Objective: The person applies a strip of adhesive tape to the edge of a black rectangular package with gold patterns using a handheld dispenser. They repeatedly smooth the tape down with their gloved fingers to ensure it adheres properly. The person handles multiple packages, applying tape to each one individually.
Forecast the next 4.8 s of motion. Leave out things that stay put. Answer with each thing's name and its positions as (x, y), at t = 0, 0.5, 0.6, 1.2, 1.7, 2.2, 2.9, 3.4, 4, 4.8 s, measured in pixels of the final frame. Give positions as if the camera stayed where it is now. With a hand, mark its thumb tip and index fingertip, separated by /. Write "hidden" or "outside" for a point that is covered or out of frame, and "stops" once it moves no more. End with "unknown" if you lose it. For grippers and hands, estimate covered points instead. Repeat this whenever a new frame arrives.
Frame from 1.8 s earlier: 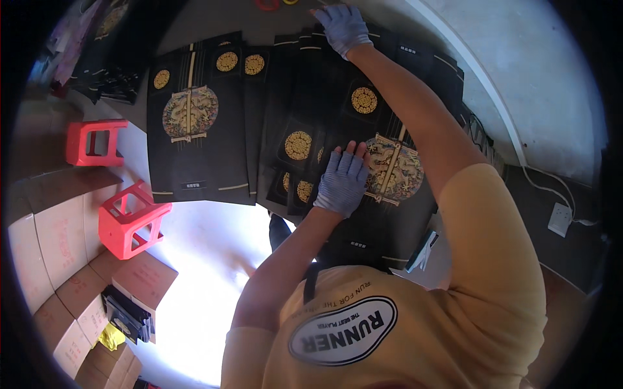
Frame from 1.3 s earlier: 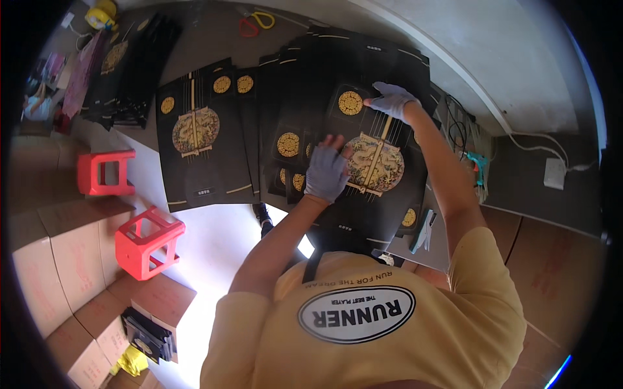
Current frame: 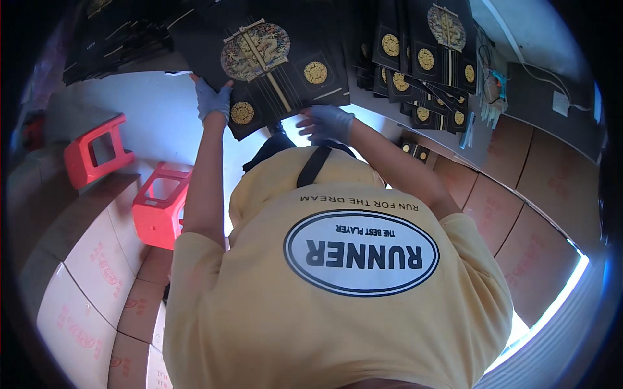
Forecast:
black gift bag with gold pattern: (255, 53) (269, 54) (266, 54) (267, 55) (265, 50) (268, 36) (277, 10) outside hidden outside
stack of black and gold gift bags: (268, 53) (277, 56) (275, 56) (275, 55) (262, 52) (261, 41) (282, 14) outside hidden outside
left hand: (231, 81)/(190, 74) (234, 76)/(196, 68) (222, 70)/(192, 68) (227, 65)/(219, 56) (212, 65)/(208, 47) (194, 60)/(187, 43) (231, 74)/(220, 54) outside outside (431, 60)/(436, 47)
right hand: (305, 110)/(301, 113) (349, 99)/(351, 89) (347, 98)/(349, 87) (329, 80)/(335, 78) (334, 50)/(330, 56) (318, 31)/(310, 31) (344, 45)/(363, 17) outside outside (461, 128)/(475, 133)

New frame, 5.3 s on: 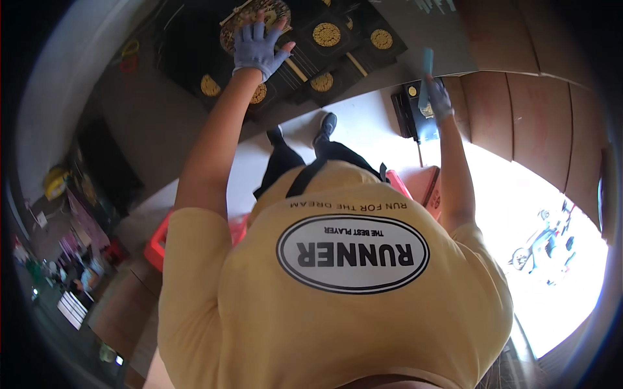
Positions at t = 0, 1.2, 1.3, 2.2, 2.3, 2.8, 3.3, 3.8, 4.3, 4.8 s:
light blue stapler-like hand tool: (426, 78) (381, 63) (372, 69) (363, 77) (393, 44) (387, 67) (350, 80) (341, 95) (335, 106) (372, 122)
black gift bag with gold pattern: (255, 26) (272, 26) (278, 22) (269, 32) (284, 18) (256, 13) (254, 16) (261, 34) (240, 29) (171, 131)
left hand: (292, 44)/(285, 18) (306, 46)/(302, 21) (314, 37)/(310, 14) (309, 28)/(290, 9) (303, 35)/(296, 16) (303, 21)/outside (301, 24)/outside (307, 16)/outside (289, 30)/(264, 7) (176, 109)/(176, 109)
right hand: (426, 73)/(425, 79) (372, 85)/(374, 83) (370, 88)/(372, 83) (353, 91)/(349, 90) (374, 52)/(372, 57) (376, 88)/(376, 75) (337, 98)/(348, 96) (338, 118)/(340, 109) (335, 125)/(339, 113) (362, 141)/(362, 128)

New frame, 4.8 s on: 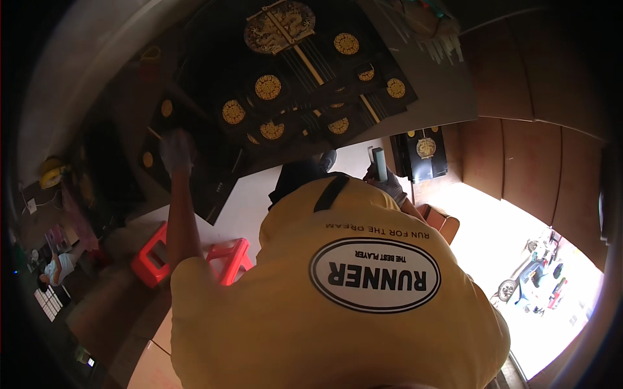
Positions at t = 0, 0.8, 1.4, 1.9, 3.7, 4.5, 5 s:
light blue stapler-like hand tool: (379, 165) (387, 120) (366, 125) (335, 147) (393, 113) (382, 111) (334, 142)
black gift bag with gold pattern: (279, 27) (290, 60) (302, 58) (309, 63) (279, 54) (285, 53) (278, 64)
left hand: (186, 132)/(185, 133) (314, 80)/(306, 53) (328, 70)/(315, 46) (331, 69)/(318, 43) (323, 94)/(314, 58) (334, 72)/(318, 40) (327, 76)/(310, 42)
right hand: (367, 181)/(367, 169) (375, 135)/(374, 128) (357, 144)/(360, 142) (331, 161)/(337, 162) (380, 128)/(384, 121) (374, 125)/(377, 126) (329, 160)/(334, 155)

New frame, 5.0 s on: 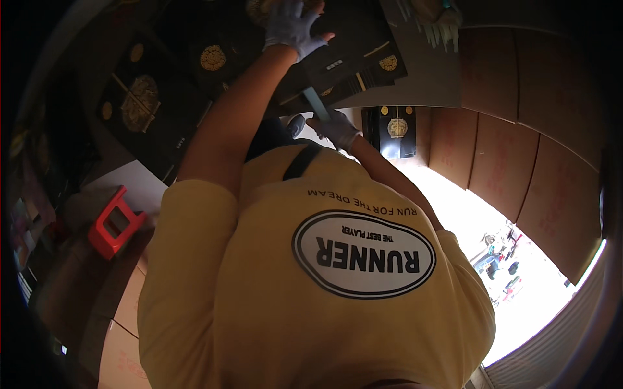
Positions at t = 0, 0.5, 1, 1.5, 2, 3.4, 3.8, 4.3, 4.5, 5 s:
light blue stapler-like hand tool: (316, 105) (369, 136) (367, 137) (379, 94) (351, 90) (358, 86) (414, 6) (382, 94) (370, 90) (383, 70)
black gift bag with gold pattern: (282, 12) (141, 106) stops
black gift bag with gold pattern: hidden outside outside (295, 17) (293, 17) (312, 14) (318, 11) (280, 10) (266, 10) (275, 10)
left hand: (327, 36)/(320, 0) (161, 113)/(149, 94) (299, 16)/outside (306, 57)/(297, 13) (306, 56)/(298, 12) (341, 46)/(320, 14) (324, 49)/(343, 26) unknown
right hand: (309, 121)/(312, 118) (349, 147)/(354, 140) (368, 137)/(360, 137) (361, 109)/(363, 99) (337, 100)/(348, 98) (350, 95)/(342, 90) (406, 21)/(422, 15) (359, 102)/(364, 93) (355, 104)/(358, 92) (369, 87)/(371, 89)

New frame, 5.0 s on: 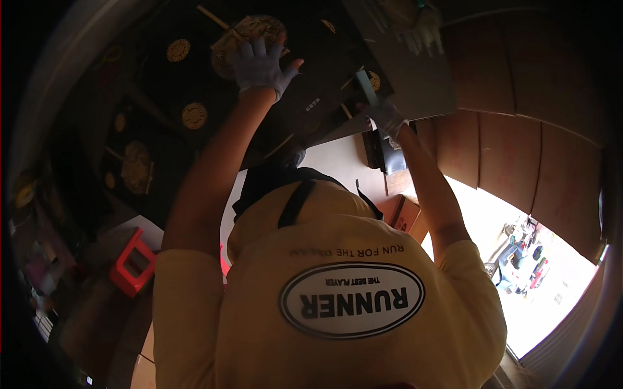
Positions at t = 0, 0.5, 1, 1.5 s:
light blue stapler-like hand tool: (367, 88) (298, 154) (408, 131) (389, 75)
black gift bag with gold pattern: (248, 47) (247, 52) (194, 102) (152, 170)
left hand: (298, 61)/(280, 35) (300, 61)/(281, 31) (235, 113)/(218, 84) (148, 189)/(125, 199)
right hand: (356, 110)/(359, 111) (294, 172)/(300, 166) (392, 132)/(398, 127) (382, 80)/(402, 71)

